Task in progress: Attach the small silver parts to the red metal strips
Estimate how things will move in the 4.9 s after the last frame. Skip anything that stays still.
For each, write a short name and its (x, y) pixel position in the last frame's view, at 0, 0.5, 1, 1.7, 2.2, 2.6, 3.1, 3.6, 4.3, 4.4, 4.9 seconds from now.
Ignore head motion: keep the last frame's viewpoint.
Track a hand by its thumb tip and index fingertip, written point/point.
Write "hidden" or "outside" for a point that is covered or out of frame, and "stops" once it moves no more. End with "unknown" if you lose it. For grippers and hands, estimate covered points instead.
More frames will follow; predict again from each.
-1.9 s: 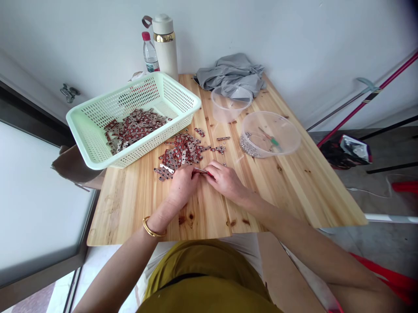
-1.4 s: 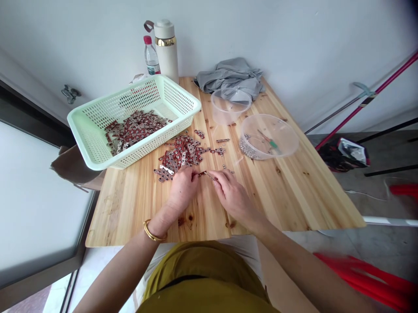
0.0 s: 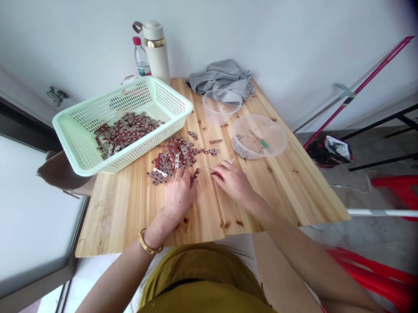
small red-handled screwdriver: (216, 174) (212, 181) (214, 179) (194, 180) (198, 180) (198, 180) (199, 180) (240, 181) (248, 184) (250, 183) (290, 137)
red metal strip: (195, 175) (197, 176) (197, 176) (189, 178) (196, 174) (197, 174) (197, 174) (118, 128) hidden hidden hidden
left hand: (194, 180)/(192, 180) (191, 179)/(194, 180) (187, 178)/(194, 177) (186, 177)/(185, 167) (186, 178)/(191, 177) (186, 178)/(191, 177) (187, 178)/(190, 177) (134, 128)/(138, 121) (200, 153)/(200, 156) (203, 163)/(201, 165) (207, 174)/(209, 175)
right hand: (215, 174)/(213, 176) (212, 180)/(211, 183) (209, 178)/(209, 182) (198, 180)/(196, 184) (204, 184)/(199, 184) (203, 184)/(197, 184) (204, 183)/(198, 183) (232, 179)/(230, 174) (245, 181)/(237, 181) (245, 182)/(238, 182) (282, 135)/(281, 136)

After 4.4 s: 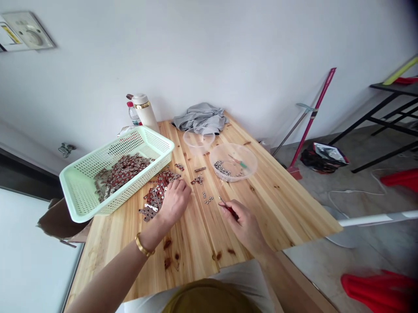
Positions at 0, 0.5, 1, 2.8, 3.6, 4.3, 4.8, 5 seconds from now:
small red-handled screwdriver: (229, 209) (259, 161) (248, 169) (267, 165) (228, 203) (203, 213) (197, 228) (206, 213)
red metal strip: hidden hidden hidden (192, 207) (190, 216) stops
wide clear plastic bowl: (233, 162) (232, 162) (227, 175) (234, 163) stops
heap of small silver parts: (222, 169) (222, 169) (229, 177) (205, 198) stops
left hand: (189, 193)/(189, 195) (192, 204)/(194, 205) (210, 204)/(207, 198) (187, 208)/(190, 206) (184, 218)/(186, 219) stops
right hand: (224, 208)/(220, 209) (252, 160)/(253, 159) (247, 166)/(238, 158) (258, 166)/(255, 165) (223, 204)/(221, 206) (198, 212)/(197, 216) (203, 225)/(193, 218) (205, 219)/(200, 207)

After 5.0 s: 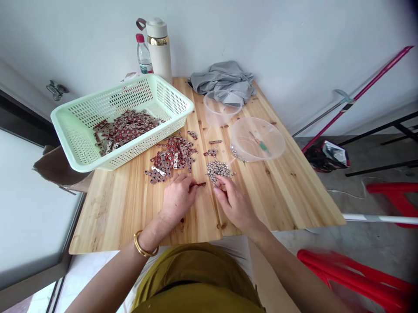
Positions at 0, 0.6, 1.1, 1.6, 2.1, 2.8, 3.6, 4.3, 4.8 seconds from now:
small red-handled screwdriver: (218, 185) (209, 187) (230, 181) (222, 176) (204, 183) (203, 190) (200, 187) (207, 170) (199, 182)
red metal strip: (200, 184) (200, 184) (200, 183) (196, 183) (193, 185) (197, 185) (197, 183) (195, 182) (190, 182)
right hand: (216, 190)/(212, 178) (215, 191)/(209, 191) (222, 181)/(219, 178) (221, 176)/(220, 179) (202, 182)/(200, 186) (210, 192)/(202, 189) (206, 194)/(198, 190) (208, 172)/(208, 174) (196, 181)/(195, 184)

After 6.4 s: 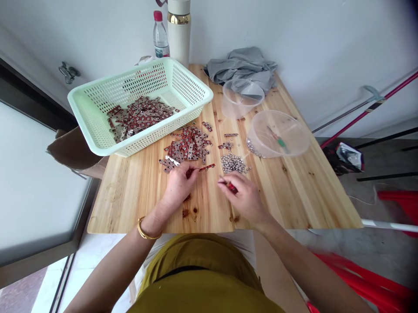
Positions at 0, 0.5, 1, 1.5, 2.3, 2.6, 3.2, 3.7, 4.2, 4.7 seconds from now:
small red-handled screwdriver: (230, 185) (207, 168) (230, 172) (208, 171) (211, 177) (208, 176) (209, 176) (236, 175) (248, 184) (245, 177)
red metal strip: (206, 167) (195, 158) (205, 168) (201, 171) (207, 169) (208, 168) (208, 168) (158, 134) hidden hidden
left hand: (195, 170)/(198, 170) (188, 163)/(189, 163) (194, 170)/(198, 171) (199, 170)/(201, 173) (197, 172)/(198, 174) (197, 172)/(197, 174) (197, 172)/(197, 174) (164, 129)/(165, 128) (206, 159)/(203, 158) (201, 171)/(204, 170)
right hand: (221, 183)/(218, 184) (211, 170)/(210, 173) (222, 171)/(218, 171) (210, 171)/(205, 172) (216, 181)/(210, 177) (215, 182)/(208, 180) (214, 180)/(207, 178) (235, 178)/(227, 172) (245, 183)/(239, 178) (242, 176)/(238, 171)

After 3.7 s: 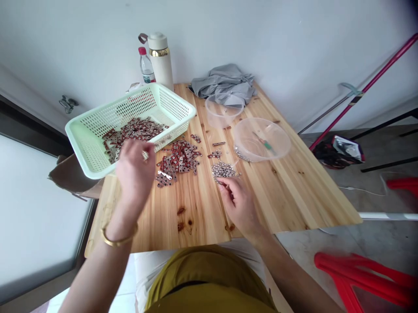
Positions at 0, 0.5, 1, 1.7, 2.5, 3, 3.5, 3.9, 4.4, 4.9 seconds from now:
small red-handled screwdriver: (223, 184) (237, 192) (234, 185) (211, 167) (202, 184) (208, 186) (208, 187) (220, 174) (209, 175) (202, 182)
left hand: (152, 149)/(153, 148) (197, 171)/(194, 170) (193, 183)/(196, 182) (192, 183)/(196, 184) (191, 183)/(194, 185) (193, 184)/(194, 187) (193, 183)/(194, 186) stops
right hand: (223, 188)/(215, 182) (234, 191)/(228, 187) (231, 184)/(227, 180) (214, 170)/(214, 173) (207, 185)/(204, 188) (213, 190)/(208, 190) (211, 191)/(207, 192) (219, 173)/(218, 175) (206, 175)/(207, 178) (202, 182)/(201, 185)

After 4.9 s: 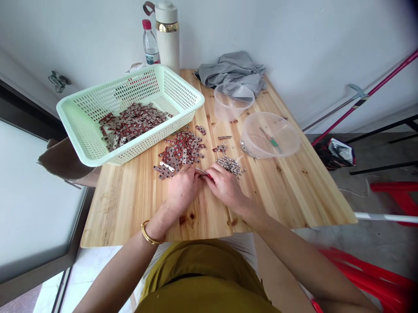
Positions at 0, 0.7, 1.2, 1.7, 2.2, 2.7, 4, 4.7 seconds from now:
small red-handled screwdriver: (206, 175) (202, 175) (207, 180) (206, 179) (224, 164) (215, 160) (207, 176) (202, 181)
right hand: (206, 175)/(205, 179) (205, 176)/(204, 180) (214, 186)/(205, 180) (211, 187)/(203, 181) (223, 162)/(219, 162) (216, 163)/(216, 165) (207, 182)/(201, 176) (208, 185)/(200, 185)

